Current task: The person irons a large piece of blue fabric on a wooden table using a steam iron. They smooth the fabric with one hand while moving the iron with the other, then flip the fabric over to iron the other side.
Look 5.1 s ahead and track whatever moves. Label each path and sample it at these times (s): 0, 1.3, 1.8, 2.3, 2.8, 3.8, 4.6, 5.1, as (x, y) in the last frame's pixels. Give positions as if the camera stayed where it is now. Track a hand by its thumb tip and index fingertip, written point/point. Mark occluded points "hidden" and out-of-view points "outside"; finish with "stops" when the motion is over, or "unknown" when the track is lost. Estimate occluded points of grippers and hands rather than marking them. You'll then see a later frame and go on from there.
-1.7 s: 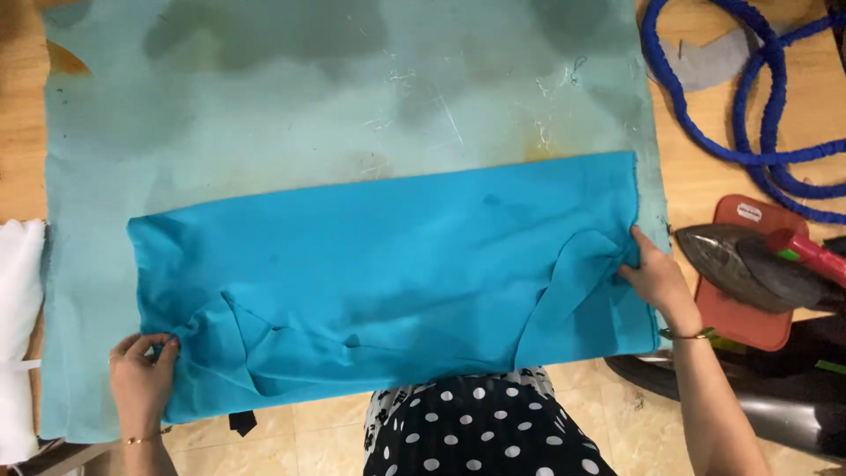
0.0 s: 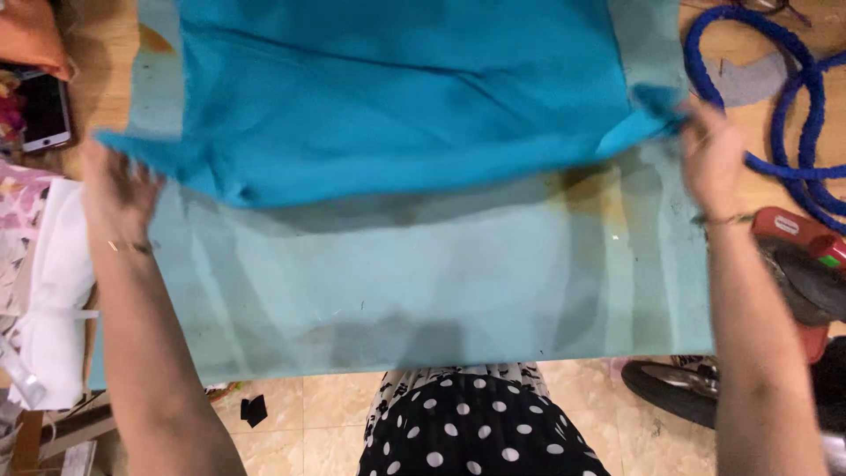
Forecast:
large blue fabric: (403, 99) (429, 106) (402, 139) (398, 186) (377, 189) (379, 209) (380, 221) (373, 191)
right hand: (699, 130)/(697, 117) (581, 208)/(592, 210) (618, 177)/(619, 185) (639, 228)/(641, 225) (636, 279)/(658, 272) (631, 259)/(647, 256) (677, 312)/(675, 304) (697, 214)/(688, 206)

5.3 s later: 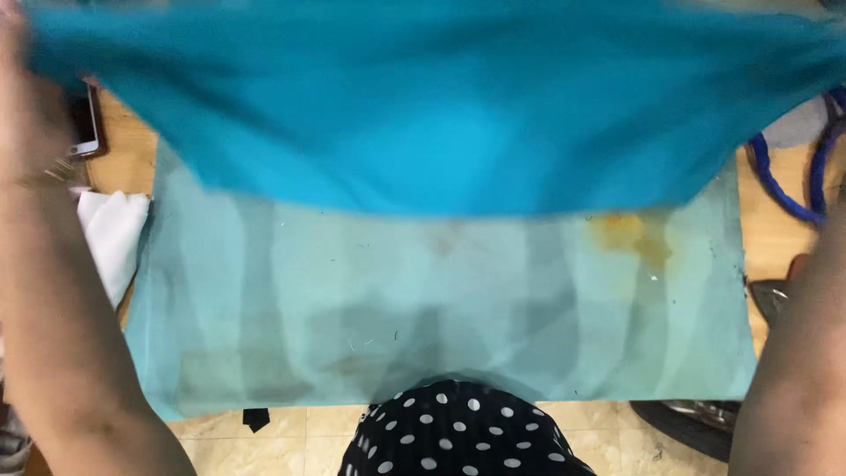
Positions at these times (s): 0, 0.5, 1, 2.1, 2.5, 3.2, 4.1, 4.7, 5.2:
large blue fabric: (443, 106) (474, 119) (475, 163) (489, 218) (469, 210) (469, 210) (469, 210) (431, 201) (443, 208)
steam iron with red handle: (769, 299) (769, 299) (769, 299) (769, 299) (769, 299) (841, 331) (625, 247) (649, 196) (652, 221)
left hand: (77, 81)/(74, 89) (167, 156)/(174, 156) (237, 225)/(239, 230) (289, 280)/(251, 266) (422, 291)/(399, 252) (500, 325)/(499, 292) (223, 289)/(182, 282) (213, 302)/(212, 308) (479, 339)/(478, 309)
right hand: (760, 78)/(750, 84) (782, 203)/(777, 200) (736, 243)/(729, 242) (735, 290)/(757, 286) (673, 294)/(705, 273) outside (593, 240)/(632, 220) (626, 180)/(669, 171) (624, 205)/(671, 196)

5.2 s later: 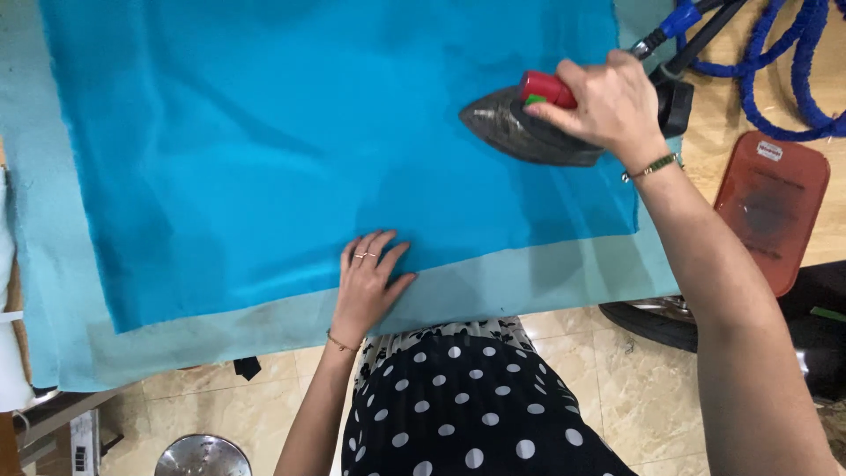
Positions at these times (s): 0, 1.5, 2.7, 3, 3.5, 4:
large blue fabric: (337, 139) (325, 138) (317, 142) (322, 141) (316, 140) (336, 74)
steam iron with red handle: (562, 119) (552, 94) (552, 94) (552, 94) (552, 94) (531, 91)
left hand: (405, 275)/(397, 245) (421, 220)/(417, 214) (436, 230)/(422, 206) (412, 231)/(415, 206) (406, 252)/(411, 231) (491, 246)/(474, 201)
right hand: (532, 105)/(579, 88) (465, 238)/(462, 199) (447, 212)/(440, 194) (471, 224)/(468, 209) (623, 207)/(615, 200) (538, 104)/(561, 58)

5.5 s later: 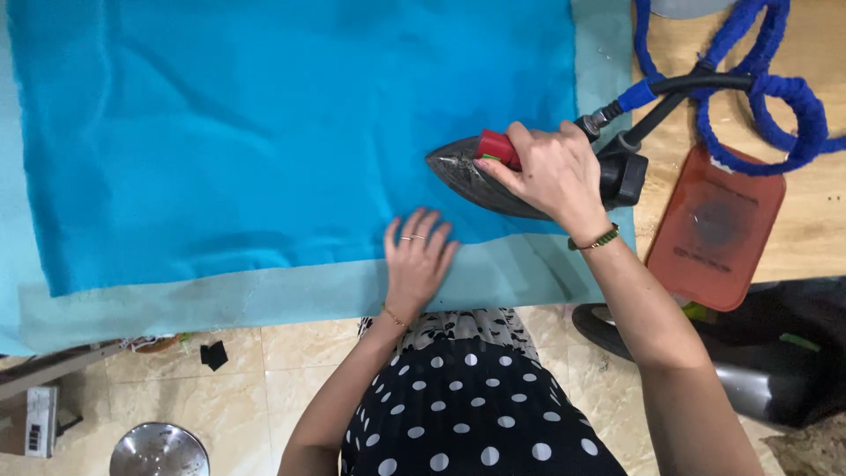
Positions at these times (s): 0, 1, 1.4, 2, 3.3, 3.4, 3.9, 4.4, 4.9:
steam iron with red handle: (522, 172) (574, 178) (578, 143) (556, 152) (582, 33) (582, 24) (580, 31) (566, 101) (556, 121)
left hand: (460, 251)/(455, 236) (411, 226)/(397, 193) unknown
right hand: (480, 162)/(524, 153) (536, 175)/(582, 168) (542, 133)/(592, 121) (520, 115)/(569, 128) outside outside outside (565, 36)/(595, 61) (552, 63)/(586, 89)

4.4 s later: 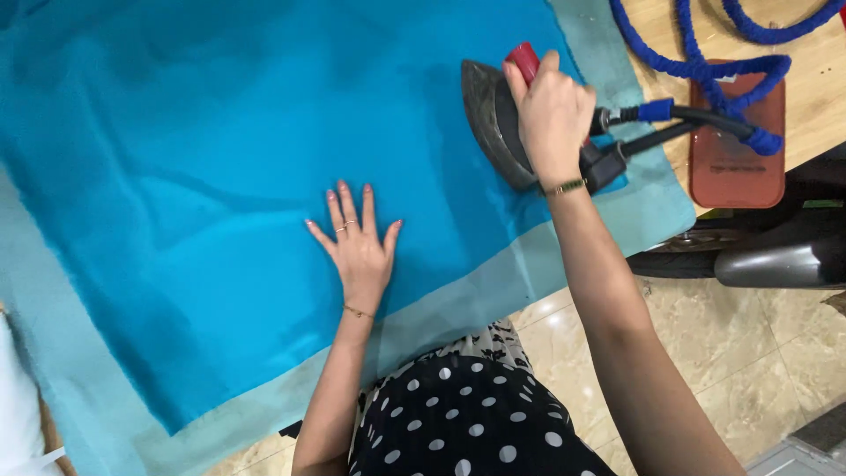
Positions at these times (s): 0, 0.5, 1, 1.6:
steam iron with red handle: (526, 122) (523, 144) (494, 100) (493, 20)
left hand: (404, 223)/(372, 190) (399, 226)/(367, 192) (402, 195)/(370, 160) (400, 193)/(370, 157)
right hand: (506, 64)/(542, 78) (502, 93)/(542, 107) (471, 40)/(509, 55) outside

